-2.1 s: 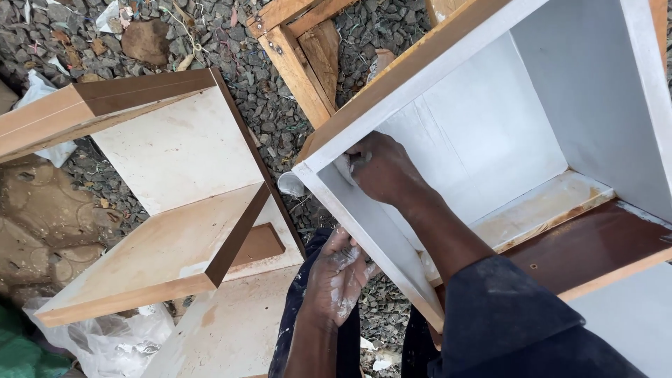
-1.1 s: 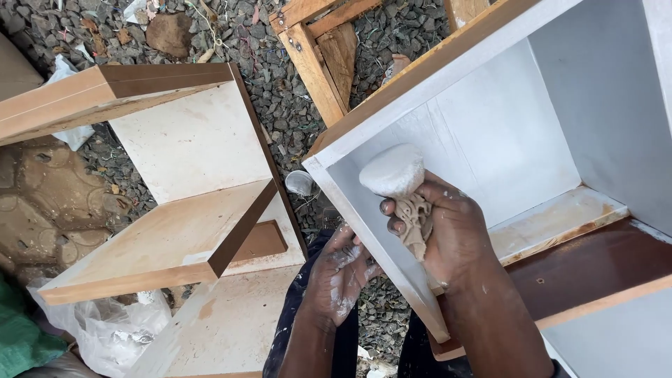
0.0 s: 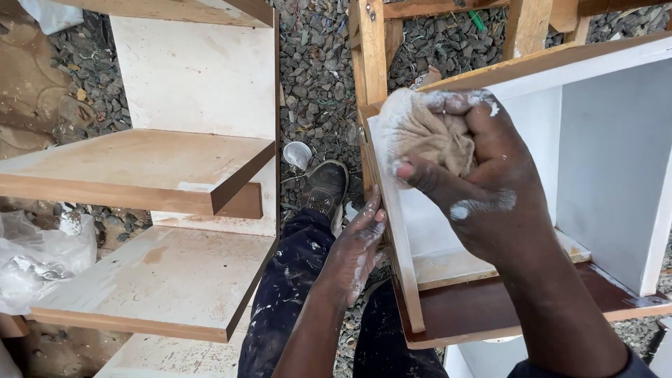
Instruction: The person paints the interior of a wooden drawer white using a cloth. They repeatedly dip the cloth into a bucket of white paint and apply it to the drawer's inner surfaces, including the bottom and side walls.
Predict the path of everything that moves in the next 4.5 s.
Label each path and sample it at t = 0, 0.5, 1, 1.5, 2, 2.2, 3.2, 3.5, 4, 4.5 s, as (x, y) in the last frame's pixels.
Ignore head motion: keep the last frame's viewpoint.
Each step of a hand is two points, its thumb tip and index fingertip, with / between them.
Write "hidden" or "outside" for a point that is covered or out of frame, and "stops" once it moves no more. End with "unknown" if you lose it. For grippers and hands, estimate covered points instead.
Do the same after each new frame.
paint-soaked cloth wad: (420, 134) (384, 131) (377, 133) (358, 114) (411, 324) (393, 264) (430, 295) (474, 329) (491, 350) (488, 298)
left hand: (377, 211)/(379, 187) (347, 201)/(378, 188) (324, 220)/(377, 199) (317, 233)/(378, 209) (328, 233)/(376, 213) (338, 239)/(382, 222) (390, 240)/(385, 213) (391, 247)/(391, 249) outside (486, 375)/(478, 363)
right hand: (395, 157)/(409, 124) (401, 177)/(399, 168) (405, 185)/(405, 185) (375, 143)/(358, 121) (429, 343)/(418, 335) (401, 245)/(399, 244) (435, 295)/(432, 307) (517, 328)/(488, 308) (502, 350)/(496, 344) (486, 300)/(487, 295)

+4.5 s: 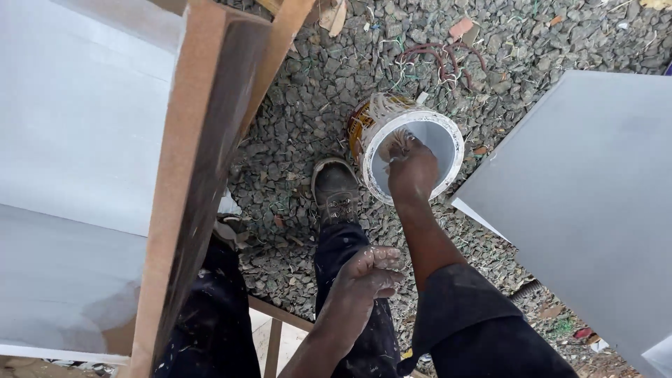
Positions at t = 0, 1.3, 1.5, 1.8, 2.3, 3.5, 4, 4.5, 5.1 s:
paint-soaked cloth wad: (399, 147) (399, 171) (401, 166) (394, 170) (405, 164) (96, 302) (193, 228) (89, 264) (195, 273)
left hand: (395, 271)/(399, 252) (370, 255)/(386, 243) (364, 258)/(380, 246) (356, 257)/(371, 248) (354, 261)/(370, 248) outside outside/(84, 353) outside/(63, 347) outside/(27, 352)
right hand: (396, 152)/(399, 143) (407, 160)/(410, 173) (413, 158)/(411, 162) (407, 157)/(402, 165) (417, 164)/(417, 165) (56, 313)/(97, 261) (205, 211)/(208, 221) (69, 241)/(82, 250) (214, 259)/(209, 276)

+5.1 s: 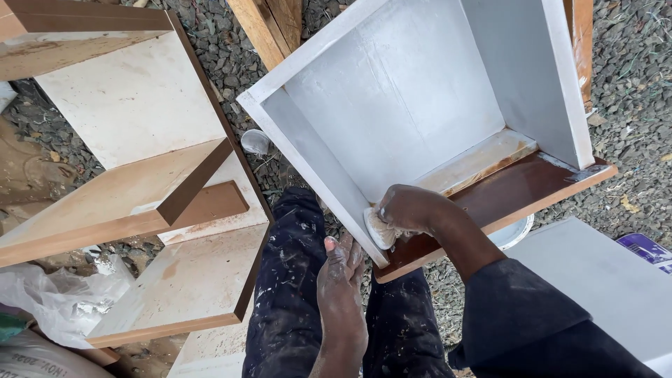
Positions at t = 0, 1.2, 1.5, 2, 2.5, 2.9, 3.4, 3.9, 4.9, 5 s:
paint-soaked cloth wad: (380, 227) (379, 238) (274, 143) (377, 258) (373, 209) (366, 246) (378, 261) (386, 254) (321, 156) (286, 129)
left hand: (322, 243)/(346, 229) (302, 244)/(348, 227) (271, 244)/(327, 224) (261, 234)/(321, 212) (260, 263)/(301, 232) (320, 268)/(332, 235) (325, 257)/(335, 223) (324, 252)/(335, 220) (335, 250)/(348, 222) (335, 251)/(348, 223)
right hand: (396, 224)/(400, 234) (391, 218)/(380, 226) (285, 116)/(279, 122) (362, 246)/(379, 255) (363, 213)/(384, 180) (382, 269)/(378, 246) (399, 280)/(400, 277) (407, 276)/(401, 276) (338, 151)/(327, 143) (318, 157)/(300, 152)

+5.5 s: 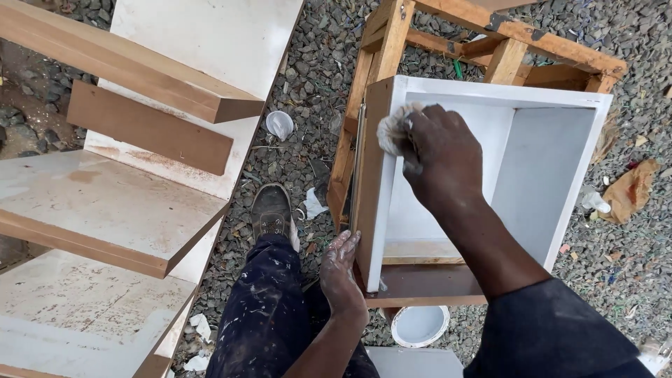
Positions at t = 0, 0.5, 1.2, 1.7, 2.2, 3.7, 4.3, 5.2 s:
paint-soaked cloth wad: (397, 131) (414, 223) (408, 246) (367, 92) (364, 278) (468, 257) (423, 257) (410, 259)
wooden drawer with white interior: (478, 189) (478, 189) (478, 189) (478, 189) (478, 189) (440, 192) (463, 202) (466, 224)
left hand: (325, 255)/(342, 237) (327, 251)/(342, 235) (324, 252)/(336, 236) (324, 265)/(334, 240) (322, 262)/(329, 240) (433, 284)/(436, 280) (385, 268)/(369, 262) (451, 228)/(442, 196)
right hand: (407, 134)/(408, 118) (424, 196)/(421, 195) (414, 219)/(409, 220) (368, 130)/(373, 124) (384, 306)/(372, 307) (465, 261)/(478, 255) (436, 258)/(440, 260) (418, 260)/(414, 258)

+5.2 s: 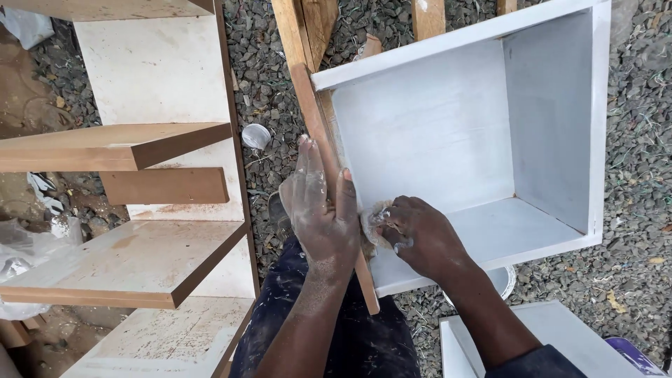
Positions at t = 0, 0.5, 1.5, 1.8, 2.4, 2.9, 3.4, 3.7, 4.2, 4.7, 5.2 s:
paint-soaked cloth wad: (378, 223) (532, 310) (466, 258) (463, 265) (465, 277) (499, 314) (365, 182) (351, 154) (340, 121) (358, 179) (373, 230)
wooden drawer with white interior: (452, 158) (428, 163) (428, 163) (428, 163) (428, 163) (428, 163) (447, 142) (460, 144) stops
left hand: (355, 181)/(326, 149) (515, 320)/(495, 309) (487, 324)/(472, 297) (484, 319)/(471, 293) (492, 315)/(475, 301) (563, 358)/(547, 358) (457, 210)/(417, 208) (452, 209)/(408, 209) (463, 187)/(417, 186) (451, 196)/(418, 185) (443, 178)/(448, 134)
right hand: (384, 221)/(386, 219) (535, 313)/(541, 306) (465, 265)/(469, 259) (474, 276)/(475, 270) (475, 277)/(468, 277) (532, 317)/(511, 293) (370, 189)/(363, 185) (367, 174)/(359, 173) (350, 133)/(340, 106) (356, 155)/(346, 146) (365, 186)/(355, 183)

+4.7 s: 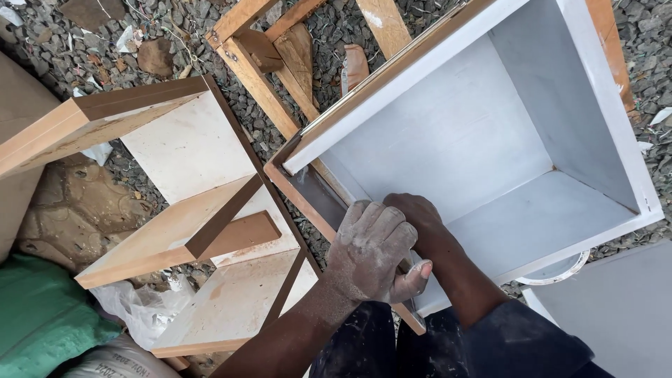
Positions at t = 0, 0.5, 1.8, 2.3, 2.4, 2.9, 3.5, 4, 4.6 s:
paint-soaked cloth wad: (375, 208) (406, 247) (383, 189) (361, 207) (325, 169) (329, 171) (368, 205) (414, 211) (612, 304)
wooden drawer with white interior: (462, 152) (463, 154) (460, 164) (453, 153) (456, 152) (477, 153) (476, 158) (460, 166) (457, 179)
left hand: (431, 267)/(408, 247) (419, 253)/(421, 196) (433, 283)/(423, 264) (431, 290)/(409, 296) (432, 289)/(411, 294) (432, 282)/(418, 285) (432, 284)/(417, 285) (430, 281)/(419, 274) (551, 331)/(546, 340)
right hand: (365, 190)/(355, 181) (386, 208)/(377, 206) (366, 179)/(371, 180) (363, 206)/(374, 207) (338, 177)/(353, 178) (344, 184)/(347, 188) (381, 219)/(380, 217) (434, 215)/(437, 219) (603, 307)/(609, 304)

